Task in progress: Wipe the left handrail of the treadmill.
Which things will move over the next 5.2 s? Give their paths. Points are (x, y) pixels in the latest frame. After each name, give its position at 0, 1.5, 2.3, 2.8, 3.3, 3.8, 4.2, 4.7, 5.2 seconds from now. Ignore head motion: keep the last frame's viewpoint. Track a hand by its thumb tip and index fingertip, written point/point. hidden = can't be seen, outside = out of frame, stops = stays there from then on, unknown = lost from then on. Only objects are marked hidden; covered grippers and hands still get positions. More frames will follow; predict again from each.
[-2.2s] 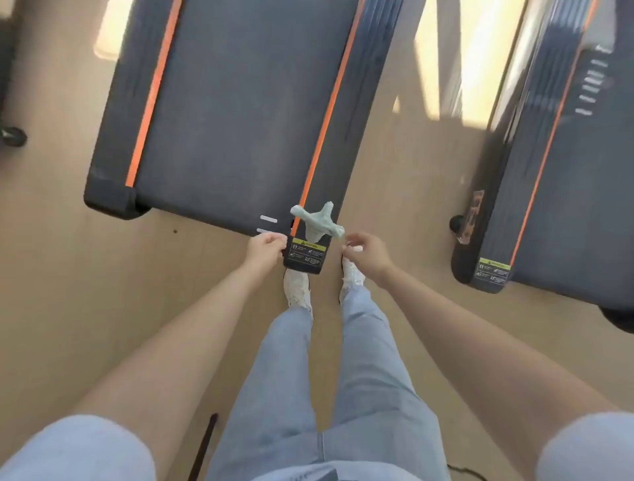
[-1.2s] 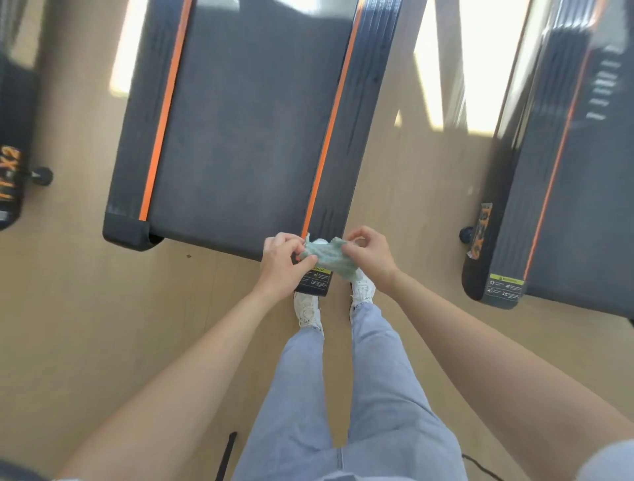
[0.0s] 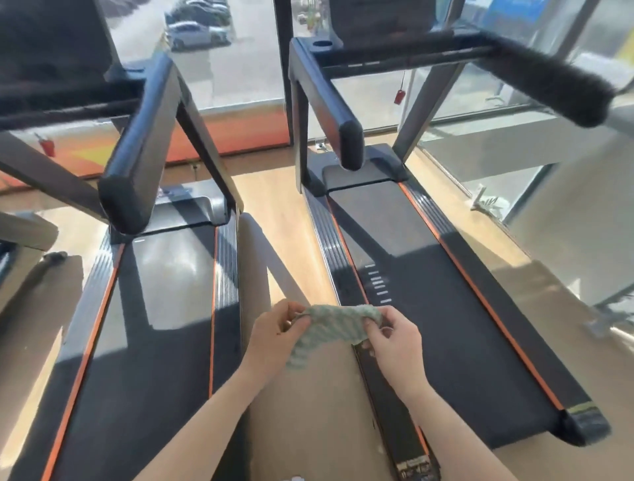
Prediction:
green striped cleaning cloth: (331, 327) (355, 124) (340, 119) (321, 95) (308, 70) (301, 56) (296, 46) (298, 40) (312, 40)
left hand: (307, 319)/(309, 318) (350, 139)/(356, 127) (336, 113)/(347, 110) (320, 89)/(329, 82) (306, 71)/(312, 65) (297, 55)/(304, 49) (296, 40)/(304, 40) (297, 36)/(310, 34) (309, 38)/(327, 35)
right hand: (367, 321)/(362, 319) (342, 151)/(359, 129) (332, 122)/(351, 105) (317, 97)/(334, 80) (303, 76)/(317, 58) (296, 67)/(309, 54) (291, 46)/(305, 41) (294, 41)/(305, 40) (307, 34)/(324, 37)

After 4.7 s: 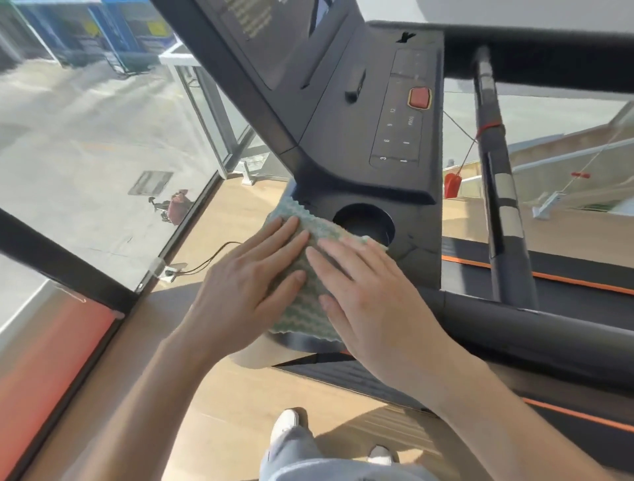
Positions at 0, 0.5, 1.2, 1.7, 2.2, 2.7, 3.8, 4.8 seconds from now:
green striped cleaning cloth: (310, 273) (321, 231) (410, 258) (362, 252) (382, 253) (324, 257) (391, 242) (325, 210)
left hand: (301, 268)/(308, 225) (322, 238)/(337, 189) (397, 261)/(426, 211) (351, 277)/(372, 254) (363, 266)/(382, 253) (305, 265)/(330, 222) (382, 281)/(390, 225) (272, 240)/(281, 209)
right hand: (322, 290)/(315, 251) (326, 239)/(340, 202) (450, 267)/(471, 222) (355, 291)/(367, 255) (383, 265)/(391, 227) (321, 295)/(337, 251) (400, 258)/(417, 220) (302, 237)/(305, 202)

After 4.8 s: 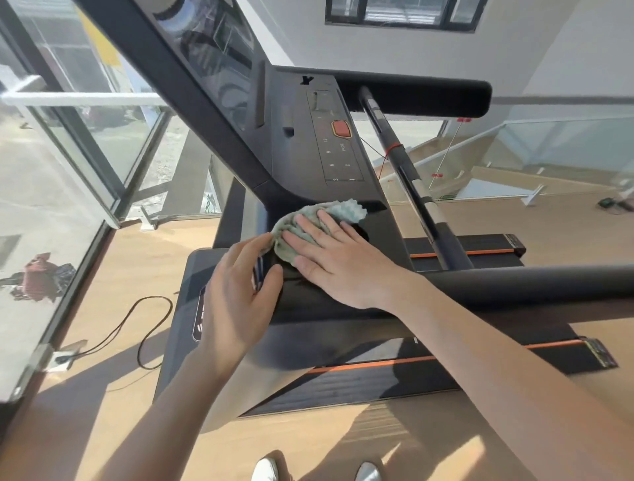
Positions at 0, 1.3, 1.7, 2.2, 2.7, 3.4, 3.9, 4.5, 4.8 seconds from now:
green striped cleaning cloth: (311, 228) (492, 307) (582, 297) outside outside outside outside outside outside
left hand: (273, 265)/(269, 236) (481, 290)/(489, 278) (575, 290)/(585, 269) outside outside outside outside outside outside
right hand: (299, 256)/(287, 225) (482, 310)/(529, 296) (583, 299)/(623, 291) outside outside outside outside outside outside

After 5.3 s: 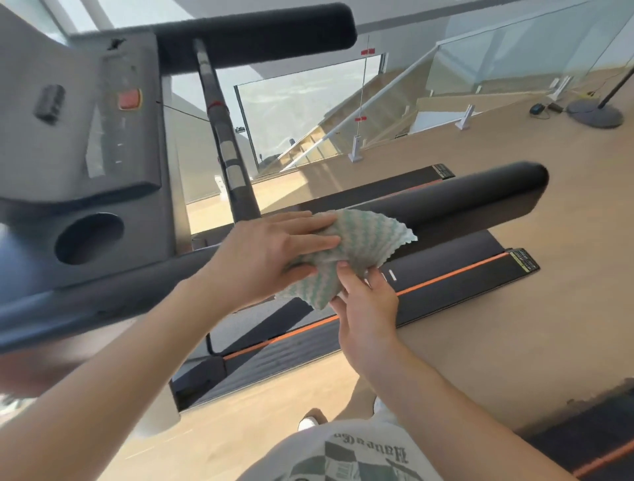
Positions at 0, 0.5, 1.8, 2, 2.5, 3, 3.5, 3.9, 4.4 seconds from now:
green striped cleaning cloth: (347, 251) (239, 289) (318, 294) (327, 300) (318, 312) (313, 308) (280, 312) (289, 305) (407, 269)
left hand: (315, 270)/(338, 238) (204, 299)/(207, 295) (287, 312)/(288, 298) (329, 335)/(317, 293) (307, 317)/(302, 319) (264, 317)/(274, 316) (229, 287)/(216, 265) (230, 283)/(222, 264) (387, 240)/(382, 203)
right hand: (338, 263)/(349, 249) (240, 308)/(236, 304) (324, 295)/(315, 289) (329, 302)/(319, 296) (338, 306)/(339, 288) (309, 306)/(305, 302) (285, 299)/(271, 300) (309, 283)/(286, 280) (449, 248)/(410, 243)

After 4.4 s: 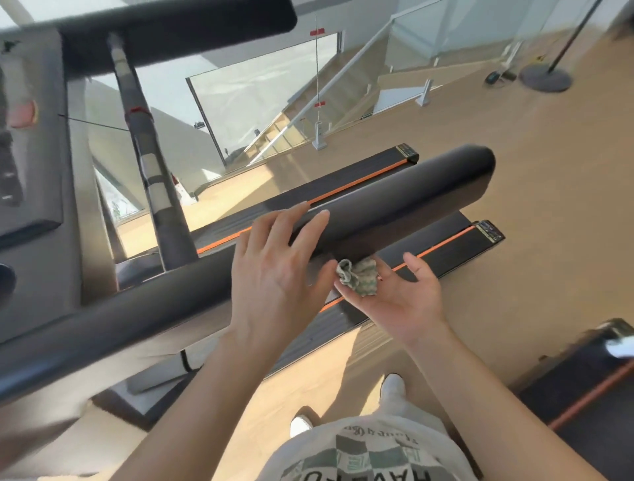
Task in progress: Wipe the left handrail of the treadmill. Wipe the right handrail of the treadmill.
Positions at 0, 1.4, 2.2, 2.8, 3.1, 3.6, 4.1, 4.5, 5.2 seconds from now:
green striped cleaning cloth: (359, 276) (472, 139) (453, 143) (441, 144) (425, 162) (420, 145) (416, 156) (317, 208) (287, 217)
left hand: (327, 254)/(316, 214) (442, 181)/(403, 178) (459, 153)/(421, 160) (447, 159)/(419, 164) (445, 157)/(416, 168) (433, 161)/(399, 171) (426, 166)/(397, 177) (401, 174)/(393, 211) (373, 177)/(391, 208)
right hand: (398, 250)/(359, 248) (494, 160)/(473, 145) (461, 120)/(444, 142) (445, 126)/(434, 153) (433, 160)/(419, 172) (443, 135)/(418, 157) (418, 145)/(412, 169) (322, 199)/(296, 215) (281, 220)/(276, 221)

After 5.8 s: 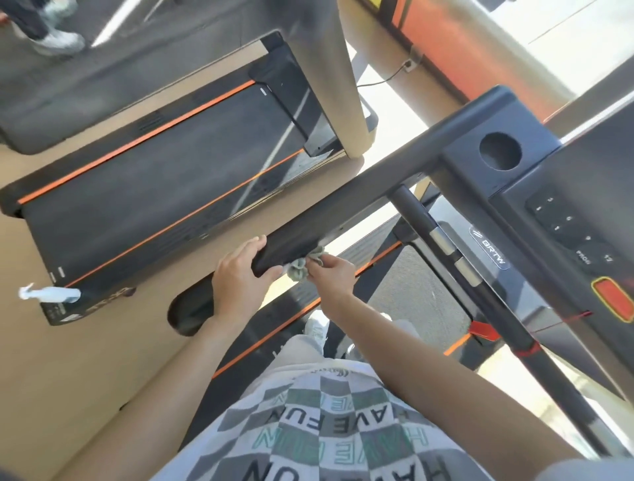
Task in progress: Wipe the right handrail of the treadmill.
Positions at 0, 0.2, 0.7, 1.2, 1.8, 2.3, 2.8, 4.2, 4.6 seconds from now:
green striped cleaning cloth: (305, 264) (335, 244) (341, 239) (364, 248) (451, 228) (446, 237) (433, 226) (453, 246) (506, 168)
left hand: (280, 270)/(264, 243) (282, 268)/(266, 244) (284, 267)/(265, 244) (363, 259)/(356, 241) (413, 215)/(413, 228) (419, 242)/(422, 230) (432, 227)/(426, 225) (434, 261)/(441, 246) (425, 259)/(433, 234)
right hand: (311, 267)/(303, 266) (336, 243)/(331, 243) (343, 236)/(340, 232) (370, 259)/(361, 236) (507, 224)/(507, 230) (479, 231)/(491, 219) (444, 237)/(447, 232) (461, 247)/(464, 239) (536, 169)/(530, 161)

